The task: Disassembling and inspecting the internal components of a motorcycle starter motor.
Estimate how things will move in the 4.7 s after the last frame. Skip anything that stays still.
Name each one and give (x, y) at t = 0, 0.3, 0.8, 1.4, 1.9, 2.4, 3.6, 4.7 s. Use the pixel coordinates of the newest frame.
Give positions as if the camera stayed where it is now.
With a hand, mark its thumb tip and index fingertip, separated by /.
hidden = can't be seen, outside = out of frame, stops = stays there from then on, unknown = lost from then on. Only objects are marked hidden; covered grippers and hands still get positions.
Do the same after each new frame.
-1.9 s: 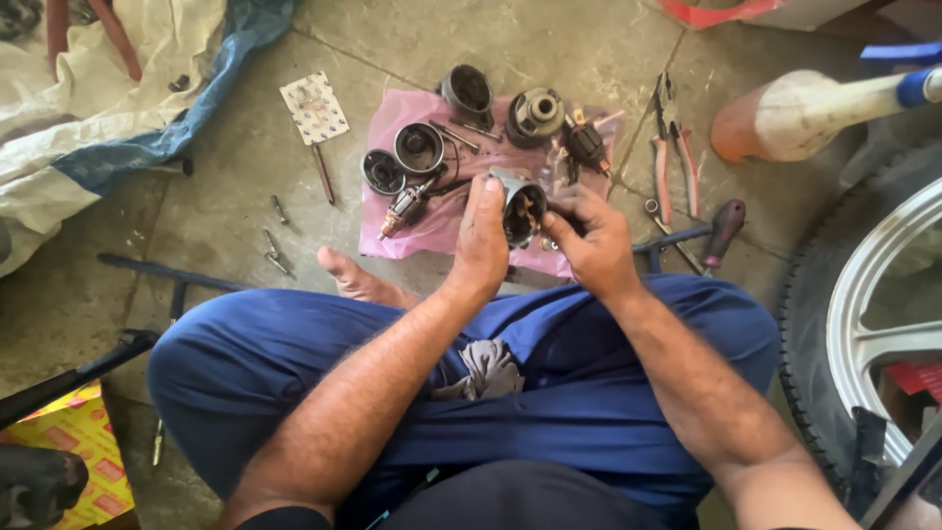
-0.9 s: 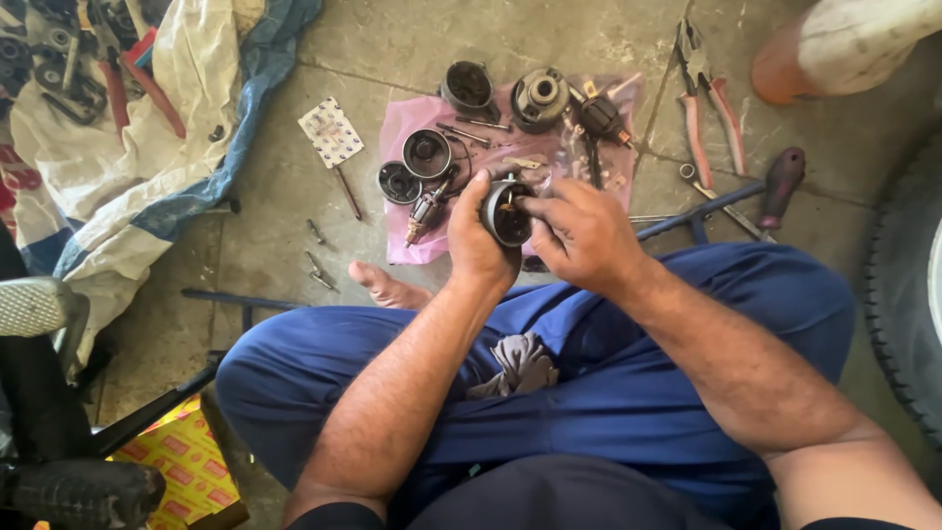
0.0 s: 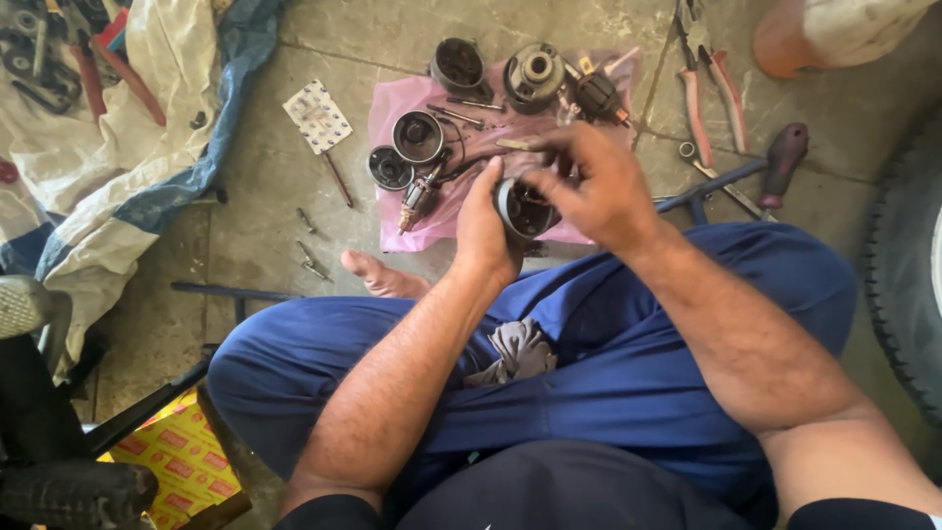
grey metal starter motor end cap with brushes: (524, 208) (513, 193) (517, 206) (519, 205) (512, 200) (507, 169) (466, 186) (463, 182)
combination pliers with pale pink handles: (702, 69) (702, 69) (702, 69) (702, 69) (702, 69) (715, 59) (586, 170) (581, 172)
left hand: (495, 160)/(526, 159) (481, 154)/(520, 149) (490, 168)/(521, 160) (493, 170)/(526, 159) (488, 163)/(517, 153) (474, 153)/(509, 124) (441, 164)/(480, 154) (440, 156)/(471, 147)
right hand: (533, 178)/(539, 158) (527, 212)/(533, 180) (531, 212)/(548, 206) (535, 207)/(550, 200) (531, 207)/(539, 191) (685, 89)/(737, 43) (596, 198)/(588, 145) (605, 192)/(589, 142)

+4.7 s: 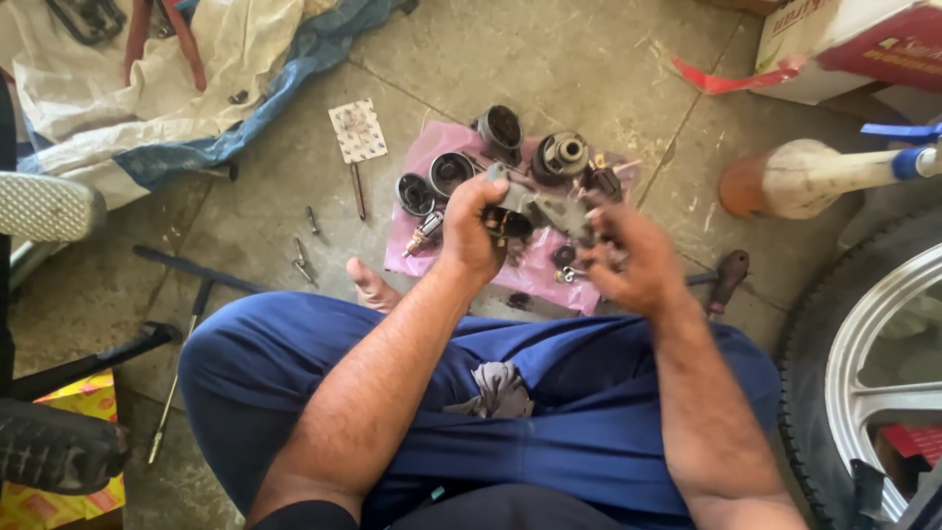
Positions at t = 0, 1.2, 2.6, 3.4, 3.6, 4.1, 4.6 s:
grey metal starter motor end cap with brushes: (508, 212) (514, 201) (503, 192) stops
combination pliers with pale pink handles: (592, 236) (657, 233) (656, 179) (593, 223) (594, 231) (614, 217) (629, 202)
left hand: (498, 184)/(522, 185) (497, 179)/(525, 180) (476, 152)/(514, 161) (487, 150)/(495, 162) (486, 150)/(491, 165) (486, 153)/(493, 162) (479, 151)/(494, 157)
right hand: (610, 257)/(607, 212) (625, 257)/(631, 195) (649, 214)/(641, 196) (599, 255)/(590, 191) (605, 258)/(590, 194) (613, 246)/(609, 191) (619, 233)/(613, 205)

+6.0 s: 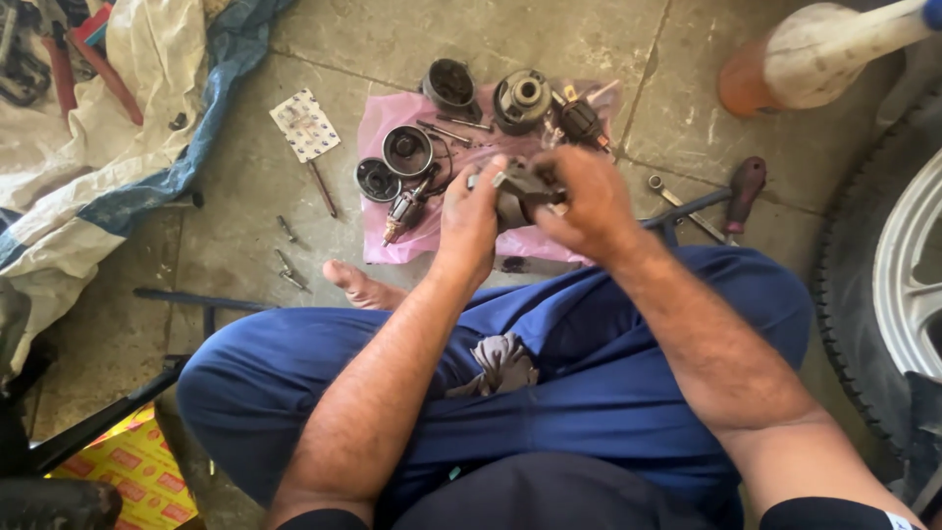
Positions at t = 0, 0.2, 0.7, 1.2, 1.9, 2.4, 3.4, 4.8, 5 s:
grey metal starter motor end cap with brushes: (509, 197) (512, 191) (507, 191) (484, 188) (452, 165) (469, 176) (459, 169) (457, 179) (459, 178)
combination pliers with pale pink handles: (552, 196) (551, 196) (558, 176) (569, 165) (558, 210) (551, 209) (539, 206) (525, 229) (532, 216)
left hand: (497, 162)/(507, 168) (489, 156)/(513, 168) (486, 160)/(508, 168) (453, 159)/(478, 156) (409, 146)/(429, 124) (437, 162)/(458, 147) (424, 146)/(445, 133) (428, 168)/(441, 134) (436, 167)/(457, 144)
right hand: (538, 201)/(538, 169) (535, 202)/(541, 168) (526, 194)/(542, 159) (537, 197)/(544, 161) (581, 253)/(549, 176) (576, 244)/(534, 169) (558, 250)/(530, 170) (542, 248)/(505, 181) (552, 248)/(507, 183)

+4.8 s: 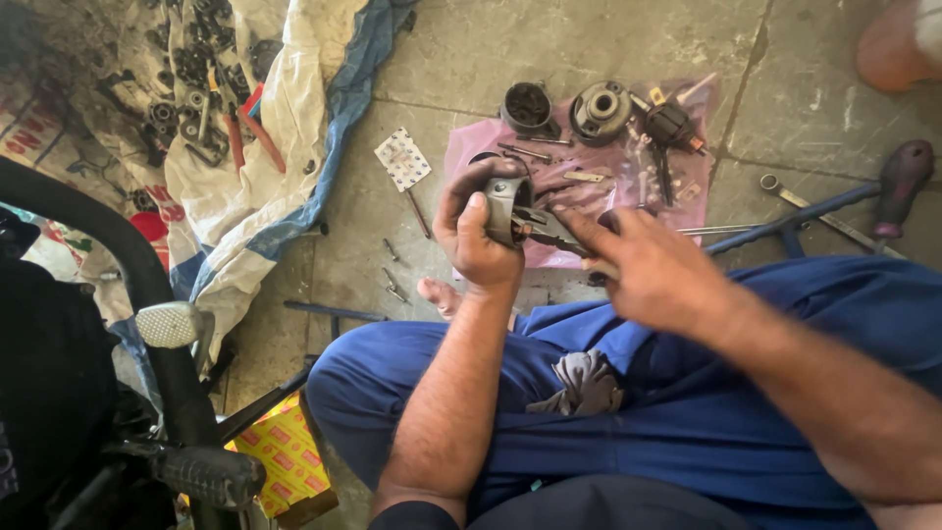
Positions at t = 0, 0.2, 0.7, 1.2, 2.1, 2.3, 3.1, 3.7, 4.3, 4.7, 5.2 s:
grey metal starter motor end cap with brushes: (508, 209) (508, 209) (504, 199) (509, 198) (516, 212) (520, 204) (544, 172) (550, 175) (554, 179) (553, 183) (537, 177)
combination pliers with pale pink handles: (586, 249) (592, 236) (602, 233) (597, 225) (600, 243) (608, 231) (632, 200) (636, 212) (629, 217) (613, 239) (608, 237)
left hand: (478, 202)/(489, 168) (485, 202)/(504, 177) (467, 183)/(491, 157) (473, 186)/(494, 167) (496, 200)/(515, 187) (507, 189)/(514, 163) (532, 166)/(534, 137) (535, 174)/(531, 139) (545, 175)/(547, 145) (547, 178)/(546, 149) (535, 175)/(534, 146)
right hand: (608, 267)/(560, 203) (618, 267)/(562, 205) (630, 273)/(585, 199) (632, 262)/(583, 195) (620, 269)/(574, 206) (634, 252)/(587, 195) (633, 226)/(599, 164) (626, 232)/(600, 166) (630, 240)/(590, 182) (613, 251)/(585, 193) (625, 269)/(593, 203)

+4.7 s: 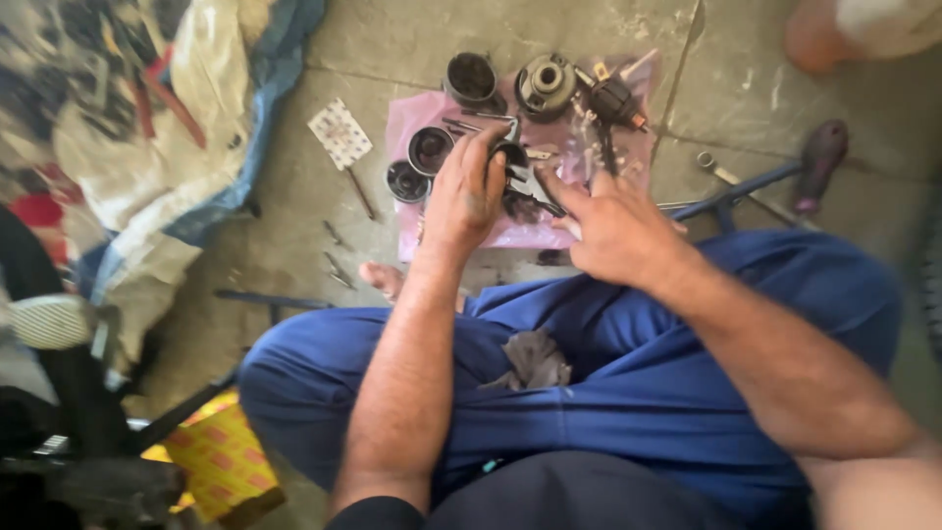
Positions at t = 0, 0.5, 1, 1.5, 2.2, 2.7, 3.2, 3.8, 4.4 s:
grey metal starter motor end cap with brushes: (506, 158) (490, 151) (484, 155) (503, 155) (507, 161) (512, 168) (519, 170) (520, 172) (506, 167)
combination pliers with pale pink handles: (567, 215) (556, 216) (573, 215) (560, 235) (555, 236) (556, 247) (556, 252) (556, 254) (551, 247)
left hand: (500, 152)/(498, 122) (487, 149)/(486, 118) (461, 162)/(472, 118) (477, 183)/(493, 136) (485, 181)/(502, 142) (489, 169)/(498, 139) (498, 171)/(507, 140) (502, 172)/(511, 141) (487, 167)/(495, 133)
right hand: (566, 228)/(538, 169) (578, 245)/(547, 179) (610, 263)/(570, 235) (600, 272)/(547, 257) (595, 276)/(538, 252) (573, 296)/(543, 274) (569, 305)/(543, 272) (565, 304)/(544, 271) (589, 290)/(529, 267)

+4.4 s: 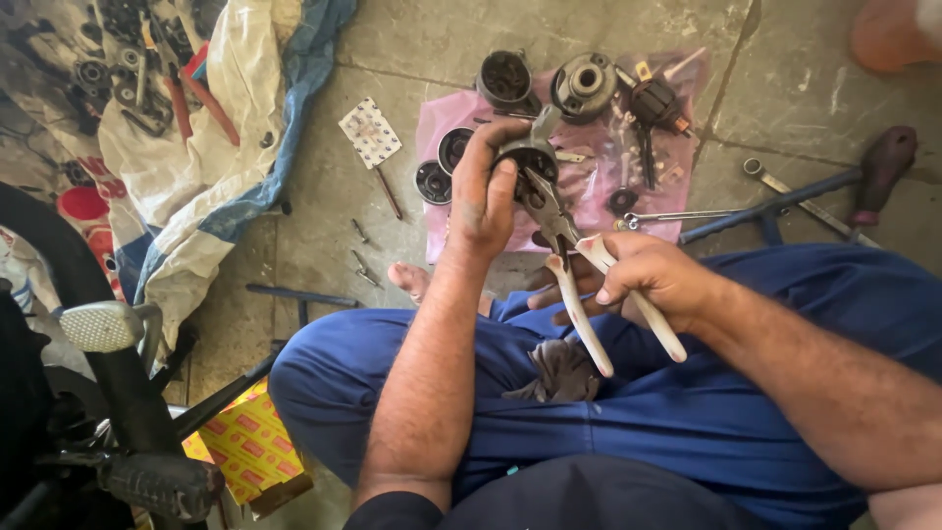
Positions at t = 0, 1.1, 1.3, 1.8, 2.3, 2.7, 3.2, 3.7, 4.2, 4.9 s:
grey metal starter motor end cap with brushes: (527, 163) (502, 148) (508, 151) (519, 167) (568, 175) (577, 170) (585, 160) (579, 154) (574, 143) (586, 165)
combination pliers with pale pink handles: (573, 252) (625, 241) (717, 155) (790, 50) (775, 51) (764, 51) stops
left hand: (508, 163)/(517, 126) (467, 152)/(488, 104) (462, 156)/(495, 107) (488, 158)/(517, 119) (530, 158)/(577, 127) (536, 172)/(578, 125) (557, 181)/(576, 121) (574, 194)/(570, 121) (567, 189)/(560, 115) (578, 183)/(575, 110)
right hand: (611, 296)/(549, 267) (666, 287)/(602, 251) (721, 212)/(692, 166) (775, 93)/(811, 44) (746, 46)/outside (611, 166)/(613, 145) (587, 182)/(590, 160) (598, 170)/(600, 151) (589, 170)/(587, 148) (590, 192)/(592, 166)

